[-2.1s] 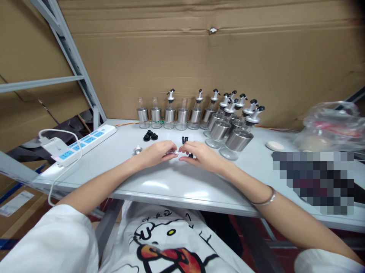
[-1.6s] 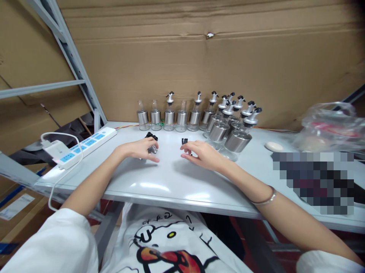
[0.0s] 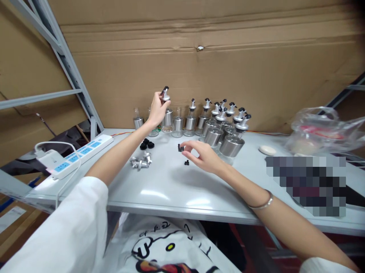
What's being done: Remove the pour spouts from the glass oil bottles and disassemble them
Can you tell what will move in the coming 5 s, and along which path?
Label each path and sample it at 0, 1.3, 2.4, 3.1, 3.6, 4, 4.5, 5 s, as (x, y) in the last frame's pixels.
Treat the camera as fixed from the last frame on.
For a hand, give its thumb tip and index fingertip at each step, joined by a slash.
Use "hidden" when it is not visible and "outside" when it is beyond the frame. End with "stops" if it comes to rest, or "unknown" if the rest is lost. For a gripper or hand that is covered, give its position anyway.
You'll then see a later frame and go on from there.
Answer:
glass oil bottle with steel sleeve: (168, 118) (176, 183) (173, 187) (176, 183) (164, 128) stops
silver pour spout body: (165, 96) (180, 150) (178, 149) (195, 131) (200, 129) (198, 131) (195, 131) (180, 147)
black spout lever: (165, 89) (181, 142) (176, 137) hidden hidden hidden hidden (180, 139)
black rubber stopper: hidden hidden hidden (195, 137) (195, 132) (193, 134) (191, 135) (182, 154)
left hand: (168, 103)/(166, 96) (182, 159)/(189, 147) (178, 160)/(188, 144) (179, 156)/(190, 153) (162, 106)/(163, 108) (167, 111)/(167, 111) (170, 112)/(167, 107) (179, 152)/(179, 139)
right hand: (183, 152)/(180, 149) (184, 156)/(176, 158) (183, 152)/(174, 152) (203, 126)/(188, 135) (198, 130)/(200, 129) (195, 133)/(197, 132) (193, 134)/(194, 133) (184, 146)/(180, 146)

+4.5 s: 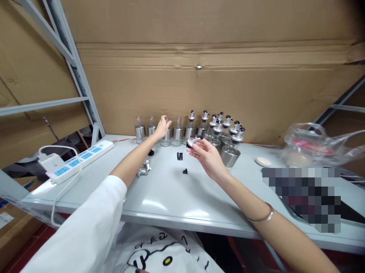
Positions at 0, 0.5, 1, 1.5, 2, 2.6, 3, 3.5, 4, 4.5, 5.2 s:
silver pour spout body: (193, 141) (180, 155) (171, 167) (173, 174) (178, 187) (178, 189) (173, 180) (175, 178) (173, 166) stops
black spout lever: hidden (179, 148) (176, 161) (179, 169) (179, 178) (179, 177) (191, 164) (190, 158) (184, 157) hidden hidden
black rubber stopper: (189, 144) (181, 162) (167, 172) (170, 179) (174, 192) (175, 194) (173, 186) (170, 177) (168, 169) (166, 169) (170, 174)
small black spout cap: hidden hidden hidden hidden hidden hidden (172, 168) (178, 169) (178, 162) (177, 162) hidden
left hand: (170, 122)/(168, 116) (178, 160)/(179, 148) (179, 173)/(178, 157) (185, 186)/(179, 168) (186, 196)/(176, 194) (186, 199)/(175, 197) (181, 193)/(177, 190) (180, 188)/(175, 175) (176, 173)/(172, 165) (169, 166)/(171, 169) (178, 170)/(177, 166)
right hand: (192, 144)/(193, 143) (183, 155)/(179, 154) (175, 167)/(183, 168) (174, 178)/(177, 169) (176, 184)/(183, 177) (177, 181)/(183, 181) (196, 158)/(190, 169) (190, 158)/(187, 158) (189, 156)/(183, 150) (179, 164)/(175, 163) (180, 161)/(182, 169)

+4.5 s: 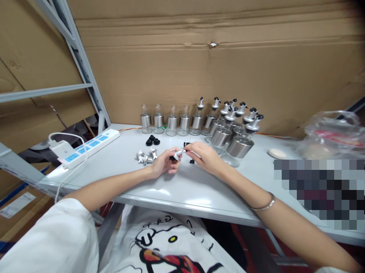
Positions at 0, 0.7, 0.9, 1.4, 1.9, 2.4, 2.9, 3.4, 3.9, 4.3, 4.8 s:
silver pour spout body: (179, 155) (181, 155) (182, 155) (184, 162) (178, 158) (178, 156) (176, 155) (176, 155) (176, 155) (179, 158) (181, 150)
black rubber stopper: (173, 158) (178, 163) (179, 164) (183, 168) (176, 162) (176, 161) (174, 159) (174, 159) (174, 159) (176, 162) (176, 150)
small black spout cap: (185, 151) hidden hidden hidden (191, 143) (191, 151) (196, 159) (194, 161) stops
left hand: (177, 154)/(179, 157) (186, 158)/(184, 155) (186, 160)/(186, 155) (188, 155)/(186, 162) (182, 152)/(182, 158) (181, 150)/(179, 154) (179, 148)/(178, 152) (179, 148)/(178, 152) (179, 149)/(178, 152) (184, 150)/(181, 154) (177, 147)/(175, 144)
right hand: (187, 153)/(183, 152) (188, 149)/(189, 158) (189, 149)/(191, 157) (187, 151)/(190, 161) (192, 145)/(190, 147) (193, 152)/(188, 152) (200, 158)/(194, 160) (196, 164)/(190, 160) (194, 164)/(188, 163) (186, 154)/(182, 152) (187, 154)/(189, 152)

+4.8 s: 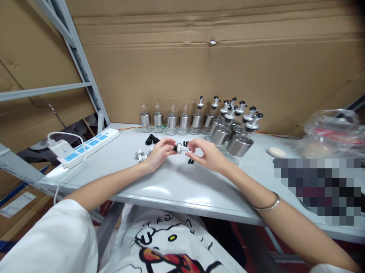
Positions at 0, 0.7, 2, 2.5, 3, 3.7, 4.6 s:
silver pour spout body: (181, 149) (188, 148) (188, 149) (188, 150) stops
black rubber stopper: (176, 149) (182, 148) (183, 149) (184, 150) (183, 150) (183, 152) (182, 152)
left hand: (177, 146)/(175, 143) (180, 149)/(177, 147) (181, 151)/(180, 146) (181, 152)/(180, 147) (181, 152)/(180, 147) stops

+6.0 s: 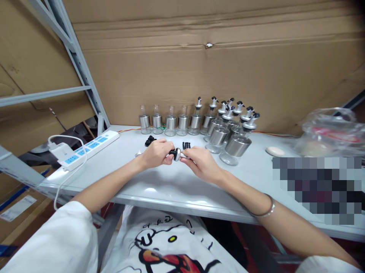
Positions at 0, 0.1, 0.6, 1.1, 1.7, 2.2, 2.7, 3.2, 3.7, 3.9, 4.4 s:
silver pour spout body: (179, 155) (179, 153) (180, 150) (195, 145) (185, 147) (173, 165) (174, 165) (172, 161) (168, 159) stops
black rubber stopper: (173, 153) (174, 152) (173, 148) (142, 139) stops
left hand: (176, 154)/(169, 156) (176, 154)/(169, 155) (163, 136)/(158, 144) (143, 139)/(139, 141) (142, 140)/(144, 138) (149, 149)/(152, 143) (151, 148)/(153, 144) (157, 160)/(160, 155) (164, 160)/(169, 155) (164, 159)/(168, 154) (164, 158)/(162, 157)
right hand: (180, 158)/(185, 163) (182, 158)/(184, 159) (188, 152)/(186, 154) (198, 148)/(191, 144) (189, 150)/(184, 145) (176, 172)/(174, 171) (177, 175)/(171, 166) (177, 177)/(171, 168) (176, 178)/(169, 173) stops

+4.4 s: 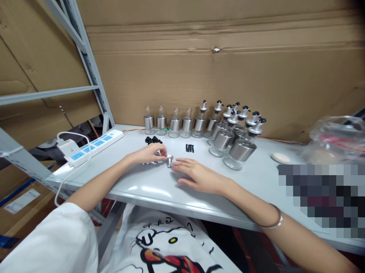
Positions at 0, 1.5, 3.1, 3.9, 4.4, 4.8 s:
silver pour spout body: (169, 160) (154, 156) hidden hidden hidden hidden
steel-sleeved oil bottle with spout: (242, 150) (242, 150) hidden (181, 178) (178, 170) (180, 178)
left hand: (168, 159)/(165, 158) (154, 168)/(159, 159) (182, 174)/(186, 158) (186, 197)/(196, 174) (181, 190)/(188, 175) (181, 195)/(187, 185)

